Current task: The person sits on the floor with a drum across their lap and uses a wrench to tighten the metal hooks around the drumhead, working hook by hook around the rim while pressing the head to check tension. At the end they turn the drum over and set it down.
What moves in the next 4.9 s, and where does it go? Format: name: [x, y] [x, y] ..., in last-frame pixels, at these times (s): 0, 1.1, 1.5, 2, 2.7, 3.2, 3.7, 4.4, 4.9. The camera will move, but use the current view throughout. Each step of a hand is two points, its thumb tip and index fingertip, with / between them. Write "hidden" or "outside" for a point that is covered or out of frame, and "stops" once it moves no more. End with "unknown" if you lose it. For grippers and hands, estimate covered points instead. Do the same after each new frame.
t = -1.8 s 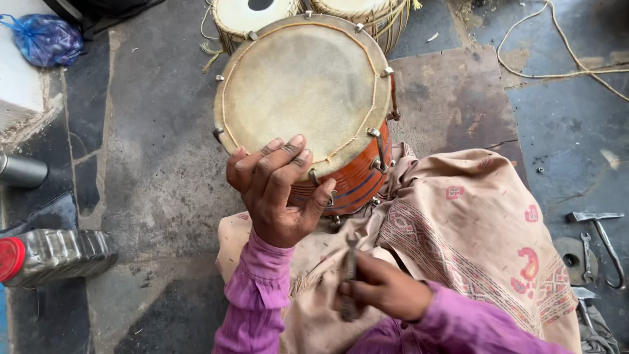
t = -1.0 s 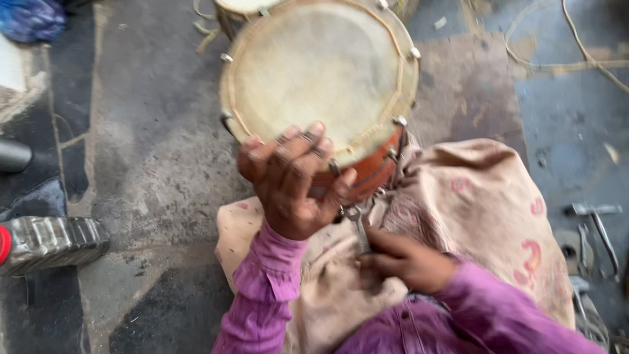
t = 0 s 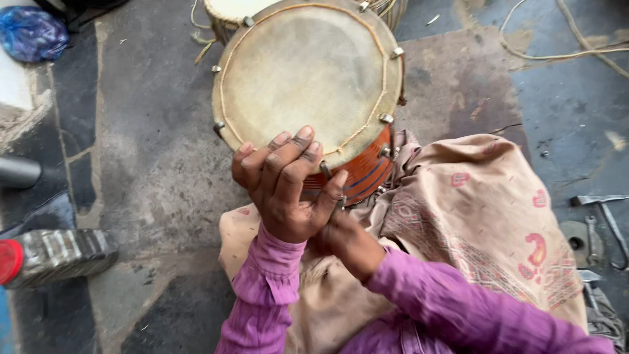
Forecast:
orange drum with metal hooks: [310, 98] [314, 93] [314, 98] [326, 101] [332, 106] [331, 112] [329, 110] [325, 109] [325, 107]
small steel wrench: [334, 218] [377, 209] [341, 260] [377, 214] [375, 227] [333, 229] [374, 225] [349, 240] [323, 275]
left hand: [343, 171]/[319, 152] [355, 176]/[328, 161] [348, 174]/[324, 158] [357, 186]/[332, 168] [360, 192]/[335, 178] [354, 186]/[330, 171] [357, 188]/[335, 170] [359, 194]/[336, 181] [360, 194]/[338, 182]
right hand: [322, 235]/[309, 236] [378, 209]/[379, 221] [344, 260]/[335, 252] [397, 217]/[387, 215] [374, 240]/[371, 245] [327, 245]/[319, 244] [389, 223]/[390, 238] [332, 251]/[317, 262] [339, 248]/[319, 248]

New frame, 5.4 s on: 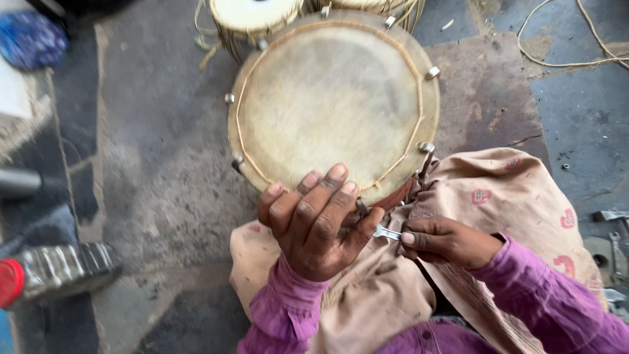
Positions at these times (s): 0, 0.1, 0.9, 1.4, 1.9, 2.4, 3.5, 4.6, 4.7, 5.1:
orange drum with metal hooks: [334, 112] [332, 112] [328, 119] [330, 114] [331, 112] [336, 137] [351, 122] [336, 117] stops
small steel wrench: [395, 236] [403, 248] [391, 279] [352, 261] [354, 282] [398, 280] [432, 203] [361, 238] [359, 246] [391, 224]
left hand: [378, 206]/[351, 186] [378, 223]/[339, 195] [396, 234]/[343, 144] [374, 200]/[342, 159] [373, 201]/[345, 160] [354, 226]/[330, 180] [410, 204]/[377, 168] [386, 204]/[352, 166] [387, 206]/[353, 168] [388, 209]/[358, 175]
right hand: [407, 239]/[400, 251] [414, 249]/[413, 263] [386, 289]/[380, 290] [351, 254]/[331, 256] [360, 256]/[349, 257] [408, 289]/[405, 294] [450, 207]/[431, 190] [353, 251]/[334, 240] [357, 256]/[340, 241] [410, 226]/[402, 223]

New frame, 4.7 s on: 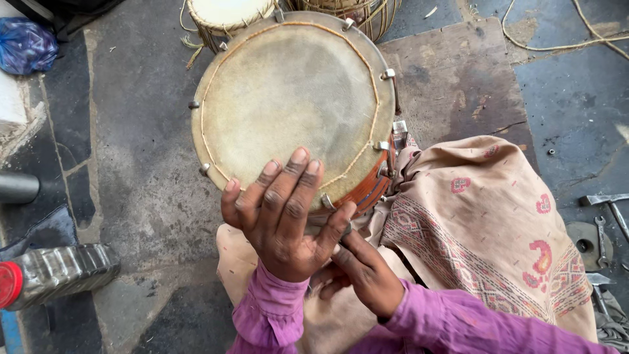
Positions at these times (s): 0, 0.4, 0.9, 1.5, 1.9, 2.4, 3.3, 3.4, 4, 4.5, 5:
small steel wrench: [339, 241] [371, 218] [325, 252] [387, 225] [334, 251] [395, 214] [382, 246] [352, 270] [376, 218] [339, 247] [359, 271]
left hand: [352, 201]/[316, 165] [352, 204]/[321, 172] [349, 202]/[316, 181] [352, 205]/[317, 186] [348, 201]/[318, 179] stops
right hand: [337, 250]/[321, 236] [390, 220]/[383, 217] [326, 259]/[319, 248] [392, 247]/[379, 230] [338, 247]/[323, 235] [399, 240]/[389, 233] [382, 264]/[367, 253] [351, 276]/[341, 268] [397, 226]/[388, 222] [339, 243]/[326, 230] [362, 274]/[351, 268]

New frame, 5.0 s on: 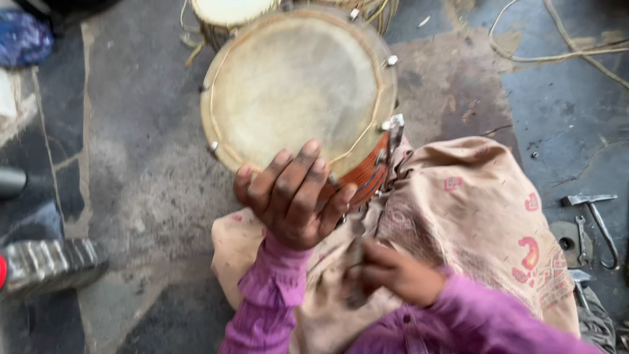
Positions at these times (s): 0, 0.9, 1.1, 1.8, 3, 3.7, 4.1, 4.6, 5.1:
small steel wrench: [355, 267] [363, 249] [350, 259] [374, 215] [330, 233] [358, 268] [323, 251] [374, 220] [331, 230]
left hand: [350, 187]/[324, 169] [348, 190]/[319, 170] [347, 187]/[318, 166] [348, 194]/[318, 178] [349, 192]/[321, 174] [348, 192]/[318, 178] [330, 200]/[322, 181] [329, 192]/[324, 190] [320, 192]/[317, 180]
right hand: [358, 270]/[347, 264] [375, 262]/[380, 270] [348, 269]/[341, 269] [397, 221]/[385, 214] [331, 245]/[321, 240] [360, 267]/[349, 264] [323, 250]/[309, 263] [380, 219]/[368, 241] [327, 247]/[320, 248]

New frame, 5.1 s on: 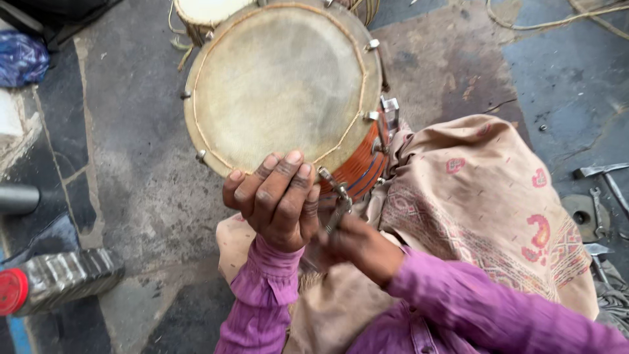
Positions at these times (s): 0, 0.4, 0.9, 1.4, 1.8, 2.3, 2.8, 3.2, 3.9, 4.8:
orange drum with metal hooks: [288, 102] [290, 102] [288, 99] [287, 102] [290, 102] [288, 102] [289, 102] [287, 101] [287, 120] [289, 117]
small steel wrench: [334, 222] [371, 203] [325, 224] [374, 211] [334, 211] [369, 206] [331, 212] [372, 201] [395, 220] [407, 222]
left hand: [314, 185]/[310, 174] [322, 185]/[317, 177] [310, 178]/[307, 174] [316, 172]/[312, 170] [312, 183]/[307, 170] [310, 182]/[310, 179] [312, 181]/[310, 173] [317, 183]/[315, 166] [362, 188]/[308, 115] [334, 69]/[323, 8]
right hand: [331, 240]/[324, 241] [387, 201]/[385, 212] [326, 231]/[314, 233] [385, 218]/[382, 230] [325, 219]/[310, 222] [387, 211]/[390, 225] [325, 224]/[312, 232] [393, 205]/[390, 209] [406, 228]/[408, 242] [411, 234]/[409, 239]

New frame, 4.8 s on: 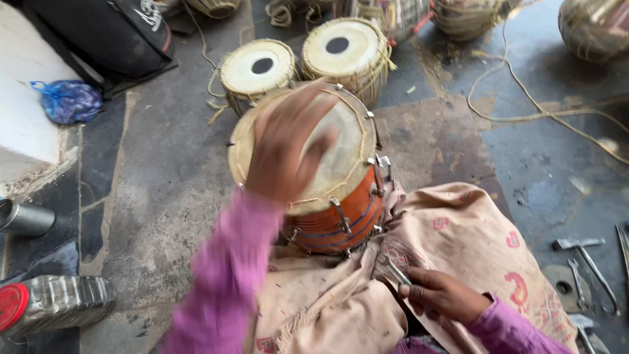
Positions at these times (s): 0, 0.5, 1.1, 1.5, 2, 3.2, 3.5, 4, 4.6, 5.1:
orange drum with metal hooks: [307, 167] [296, 187] [290, 168] [301, 167] [305, 168] [314, 165] [309, 168] [315, 166] [305, 164] [306, 163]
small steel wrench: [399, 274] [436, 323] [417, 312] [417, 312] [417, 312] [417, 312] [417, 312] [417, 312] [417, 312] hidden
metal hammer: [590, 264] [590, 264] [590, 256] [506, 129] [495, 78] [428, 93] [385, 113] [531, 176] [566, 264] [553, 273]
left hand: [343, 137]/[339, 97] [324, 129]/[329, 129] [222, 144]/[213, 136] [222, 151]/[223, 153] [226, 153]/[237, 151] [231, 152]/[242, 149] [231, 153]/[244, 152] [238, 157]/[248, 159] [225, 157]/[241, 159] [322, 218]/[262, 156]
right hand: [404, 289]/[402, 294] [438, 351]/[439, 340] [569, 249]/[574, 247] [504, 146]/[488, 138] [486, 90]/[475, 82] [437, 111]/[425, 103] [414, 135]/[398, 129] [538, 182]/[525, 176] [560, 260]/[558, 252] [401, 312]/[395, 290]

